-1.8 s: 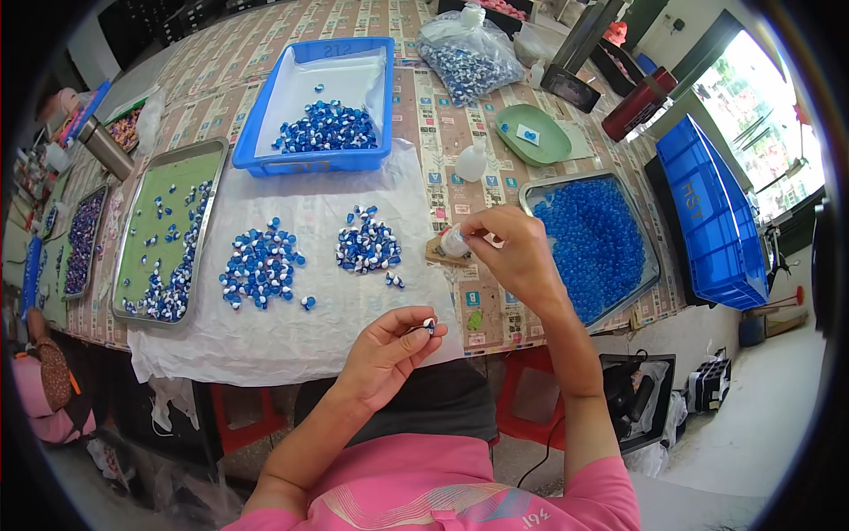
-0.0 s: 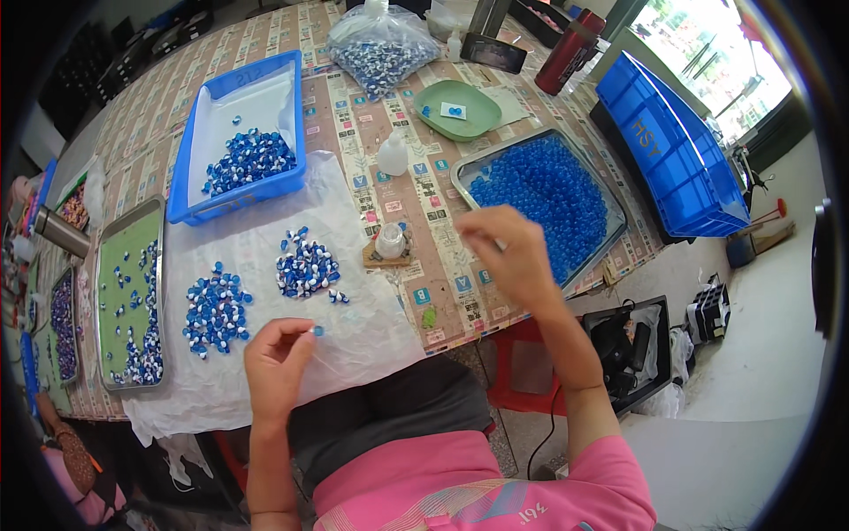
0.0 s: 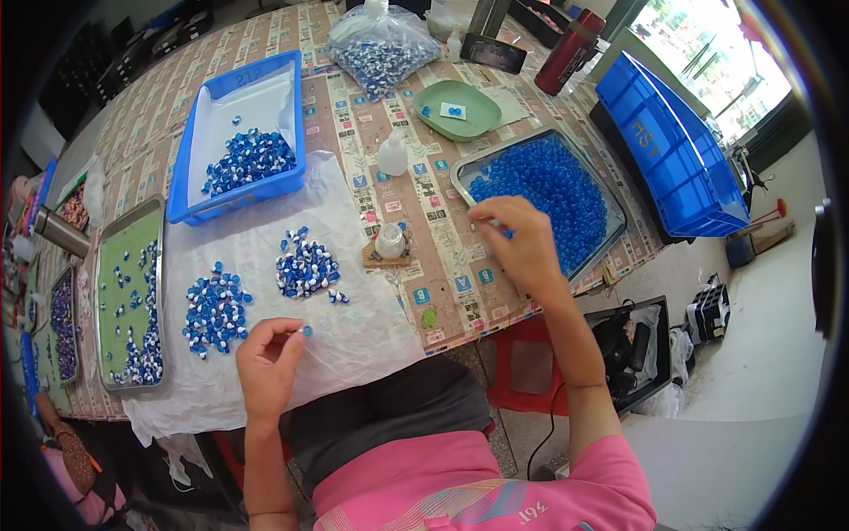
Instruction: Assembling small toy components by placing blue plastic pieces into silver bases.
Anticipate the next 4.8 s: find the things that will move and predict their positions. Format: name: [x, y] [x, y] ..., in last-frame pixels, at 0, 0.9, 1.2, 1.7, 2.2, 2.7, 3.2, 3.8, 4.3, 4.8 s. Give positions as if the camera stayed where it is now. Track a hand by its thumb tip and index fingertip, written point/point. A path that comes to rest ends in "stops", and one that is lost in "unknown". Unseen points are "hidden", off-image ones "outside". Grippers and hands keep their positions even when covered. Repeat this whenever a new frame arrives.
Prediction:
silver and white toy base: [301, 331] [240, 343] [240, 343] [240, 343] [240, 343] [240, 343] [240, 343] [240, 343] hidden hidden
translucent blue plastic piece: [308, 331] [245, 341] [245, 341] [245, 341] [245, 341] [245, 341] [245, 341] [245, 341] hidden hidden
silver and white toy base: hidden hidden hidden hidden [335, 352] [339, 340] [344, 342] [333, 354] [259, 366] [203, 372]
translucent blue plastic piece: hidden [407, 293] [388, 306] [365, 295] [343, 250] [335, 293] [345, 347] [338, 357] [226, 337] [205, 369]
left hand: [300, 338]/[300, 329] [308, 317]/[310, 306] [307, 330]/[309, 320] [313, 372]/[307, 353] [315, 365]/[321, 342] [315, 354]/[322, 332] [323, 355]/[330, 335] [315, 363]/[320, 346] [219, 352]/[217, 337] [272, 336]/[266, 320]
right hand: [480, 230]/[472, 217] [412, 300]/[404, 290] [390, 316]/[384, 296] [363, 305]/[356, 291] [345, 253]/[335, 241] [342, 299]/[329, 288] [349, 353]/[334, 343] [349, 361]/[333, 350] [469, 219]/[464, 210] [457, 221]/[453, 210]

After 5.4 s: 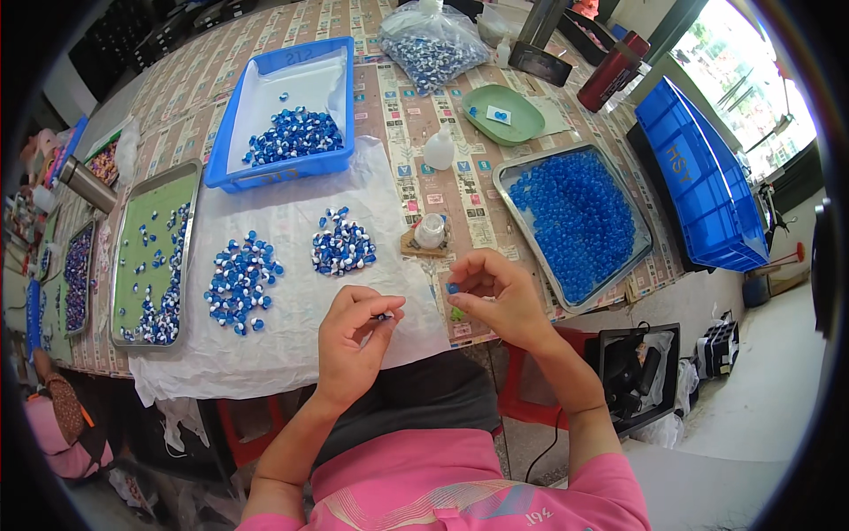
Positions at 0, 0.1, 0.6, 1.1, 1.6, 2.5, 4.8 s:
silver and white toy base: [385, 316] [388, 317] [398, 321] [402, 317] [405, 308] [418, 316] [286, 310]
translucent blue plastic piece: [452, 288] [449, 291] [443, 291] [458, 241] [441, 222] [426, 317] [292, 309]
right hand: [454, 301]/[453, 272] [448, 302]/[445, 278] [437, 297]/[433, 281] [453, 246]/[447, 231] [435, 225]/[429, 213] [428, 321]/[419, 308] [557, 220]/[555, 213]

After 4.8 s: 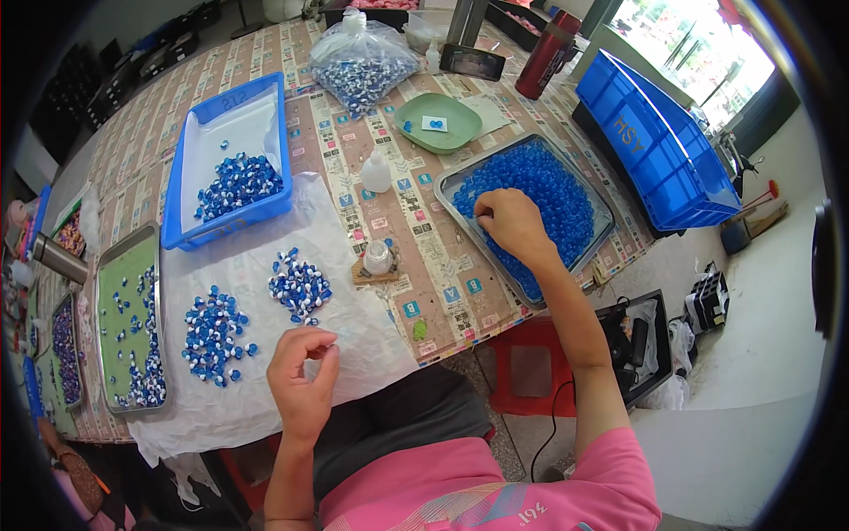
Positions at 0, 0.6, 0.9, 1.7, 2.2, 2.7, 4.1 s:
silver and white toy base: hidden [382, 353] [378, 349] [375, 344] [373, 340] [381, 348] [234, 290]
translucent blue plastic piece: hidden [424, 282] [397, 294] [387, 248] [387, 312] [392, 345] [236, 285]
left hand: [332, 352]/[329, 340] [363, 367]/[366, 351] [344, 367]/[350, 350] unknown
right hand: [486, 219]/[484, 212] [410, 303]/[401, 284] [376, 316]/[367, 302] [351, 266]/[343, 255] [349, 332]/[336, 320] [363, 367]/[347, 352] [494, 234]/[491, 225]

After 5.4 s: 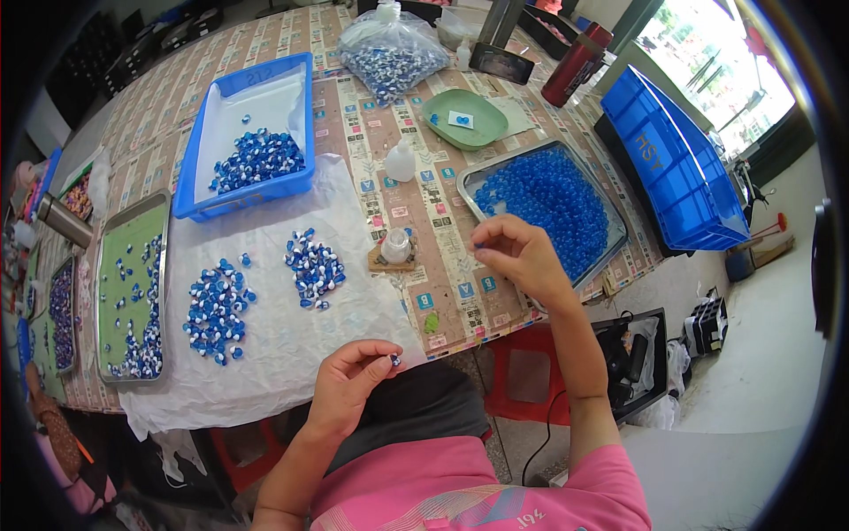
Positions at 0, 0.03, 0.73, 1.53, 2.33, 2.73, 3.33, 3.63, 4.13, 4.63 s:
silver and white toy base: [394, 360] [393, 359] [360, 360] [355, 358] [342, 352] [346, 352] [349, 358] [346, 360] [342, 357] [357, 363]
translucent blue plastic piece: [478, 247] [463, 255] [379, 316] [384, 295] [361, 331] [349, 349] [353, 357] [349, 358] [348, 357] [361, 364]
left hand: [387, 363]/[390, 350] [384, 361]/[388, 348] [357, 357]/[363, 344] [353, 355]/[360, 341] [341, 352]/[350, 336] [344, 352]/[354, 335] [347, 358]/[355, 344] [342, 356]/[354, 345] [342, 354]/[353, 342] [354, 359]/[363, 349]
right hand: [480, 253]/[476, 241] [473, 261]/[468, 248] [389, 324]/[382, 310] [401, 297]/[392, 282] [375, 261]/[369, 251] [375, 348]/[368, 342] [374, 358]/[372, 355] [371, 356]/[369, 350] [366, 358]/[352, 345] [380, 358]/[368, 349]

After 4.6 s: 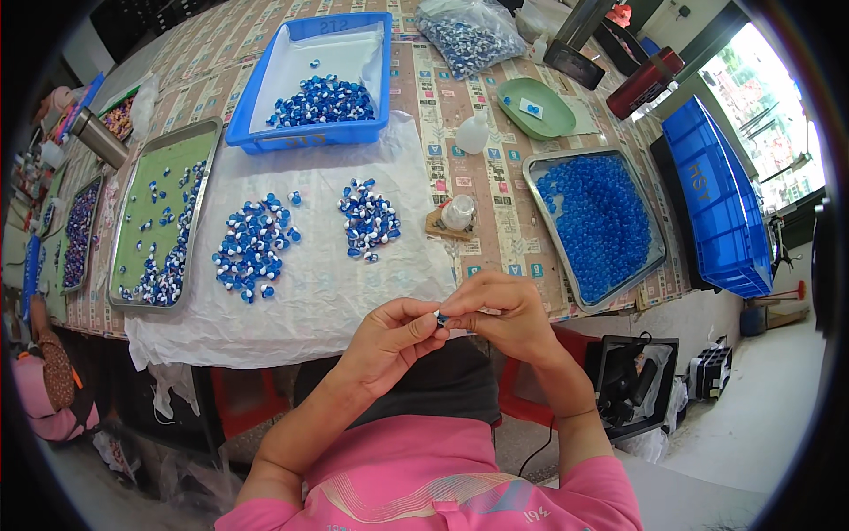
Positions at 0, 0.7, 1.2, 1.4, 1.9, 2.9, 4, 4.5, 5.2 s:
silver and white toy base: [438, 317] [435, 314] [394, 304] [306, 269] [300, 275] [288, 288] stops
translucent blue plastic piece: [442, 320] [439, 315] [401, 304] [311, 271] [305, 276] [292, 285] stops
silver and white toy base: hidden hidden hidden hidden hidden [455, 308] [421, 297] [419, 293] [424, 301]
translucent blue plastic piece: hidden hidden hidden hidden hidden [520, 263] [470, 204] [461, 208] [427, 304]
left hand: [426, 316]/[436, 307] [423, 313]/[430, 307] [388, 305]/[389, 298] [316, 274]/[316, 261] [390, 262]/[391, 251] [440, 304]/[449, 295] [409, 298]/[421, 283] [405, 296]/[417, 282] [412, 302]/[424, 290]
right hand: [455, 319]/[447, 307] [454, 318]/[449, 306] [444, 314]/[438, 301] [505, 275]/[503, 259] [603, 218]/[601, 209] [517, 271]/[521, 255] [475, 211]/[472, 196] [468, 213]/[466, 197] [444, 307]/[439, 294]

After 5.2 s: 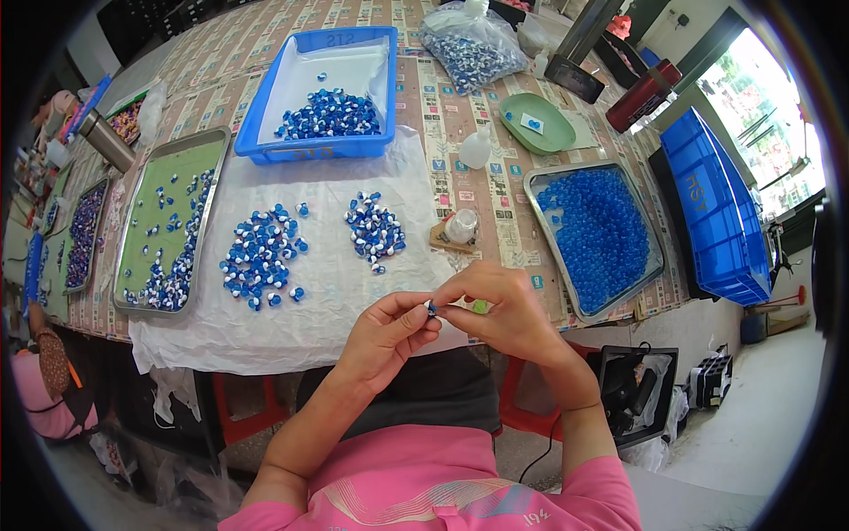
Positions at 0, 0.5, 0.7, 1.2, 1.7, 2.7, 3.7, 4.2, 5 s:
silver and white toy base: [430, 307] [431, 313] [429, 319] hidden hidden hidden [305, 271] stops
translucent blue plastic piece: [434, 309] [435, 315] [434, 322] [329, 285] hidden hidden [309, 269] stops
translucent blue plastic piece: hidden hidden hidden hidden [559, 237] [474, 273] [466, 275] [485, 279] [477, 289]
silver and white toy base: [378, 268] [378, 268] [378, 268] [378, 268] [378, 268] [378, 268] [381, 268] [397, 285] [424, 311]
left hand: [418, 308]/[430, 297] [423, 311]/[435, 304] [429, 312]/[440, 305] [336, 288]/[337, 275] [377, 283]/[381, 261] [360, 285]/[361, 262] [373, 276]/[376, 260] [402, 286]/[405, 277] [425, 303]/[437, 297]
right hand: [449, 312]/[444, 300] [455, 317]/[448, 310] [464, 320]/[459, 309] [578, 230]/[579, 219] [559, 244]/[561, 231] [477, 284]/[474, 264] [471, 285]/[465, 266] [487, 286]/[485, 268] [476, 299]/[476, 283]

